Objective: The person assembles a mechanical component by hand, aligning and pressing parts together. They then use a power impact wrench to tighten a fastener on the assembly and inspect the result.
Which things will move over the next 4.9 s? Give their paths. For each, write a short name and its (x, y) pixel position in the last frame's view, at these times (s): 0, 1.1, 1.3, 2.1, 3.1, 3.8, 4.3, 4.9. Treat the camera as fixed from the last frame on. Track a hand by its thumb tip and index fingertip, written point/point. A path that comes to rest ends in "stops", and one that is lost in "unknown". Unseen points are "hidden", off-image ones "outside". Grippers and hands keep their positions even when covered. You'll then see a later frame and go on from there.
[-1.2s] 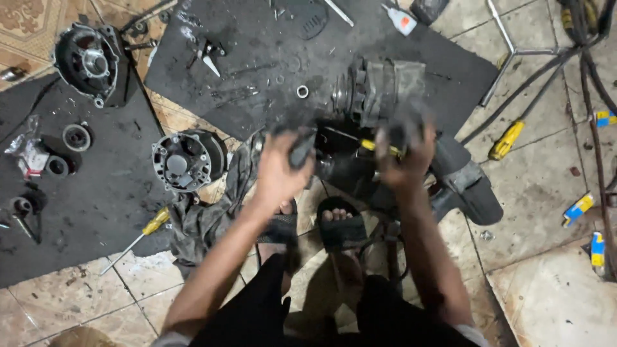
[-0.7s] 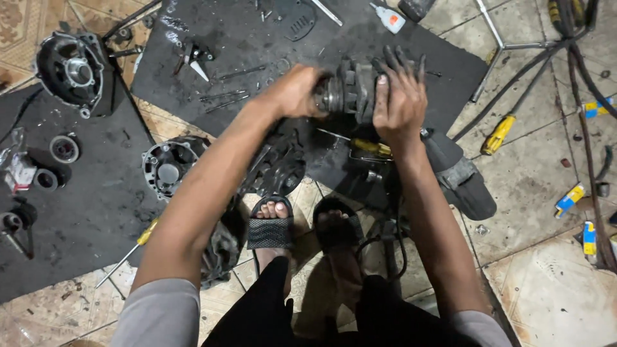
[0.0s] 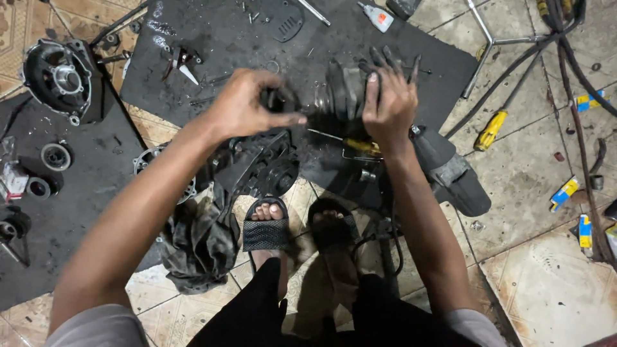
black alternator housing with rotor: (264, 166) (264, 166) (264, 166) (266, 171) (299, 183) (292, 154) (295, 164) (295, 164)
left hand: (302, 121)/(289, 103) (321, 133)/(319, 90) (280, 90)/(283, 97) (244, 166)/(224, 158) (277, 206)/(282, 198) (270, 189)/(265, 185) (265, 202)/(264, 195) (185, 198)/(119, 192)
right hand: (368, 76)/(370, 69) (378, 80)/(377, 71) (369, 86)/(368, 76) (368, 75)/(375, 69) (321, 187)/(326, 182) (323, 165)/(328, 161) (328, 147)/(347, 84) (348, 114)/(357, 63)

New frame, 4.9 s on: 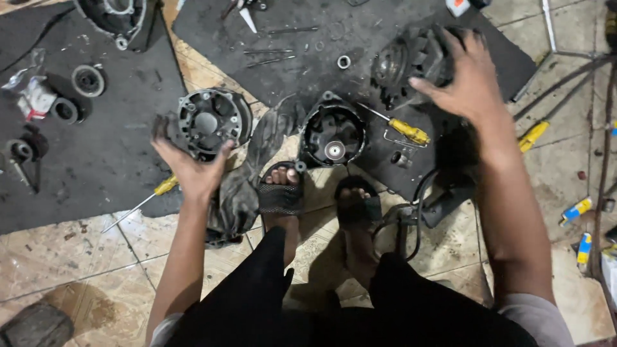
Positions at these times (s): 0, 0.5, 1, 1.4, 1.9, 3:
assembled alternator with pulley: (420, 67) (416, 66) (435, 66) (450, 57) stops
silver round alternator end cover: (212, 121) (209, 114) (212, 109) (215, 113) (206, 113) (239, 123)
left hand: (230, 139)/(163, 118) (230, 129)/(179, 107) (228, 125)/(180, 110) (230, 127)/(183, 109) (215, 129)/(173, 108) (217, 122)/(203, 119)
right hand: (417, 84)/(441, 31) (412, 71)/(452, 49) (435, 69)/(476, 60) (531, 56)/(533, 51) (534, 73)/(551, 67) (353, 137)/(354, 131)

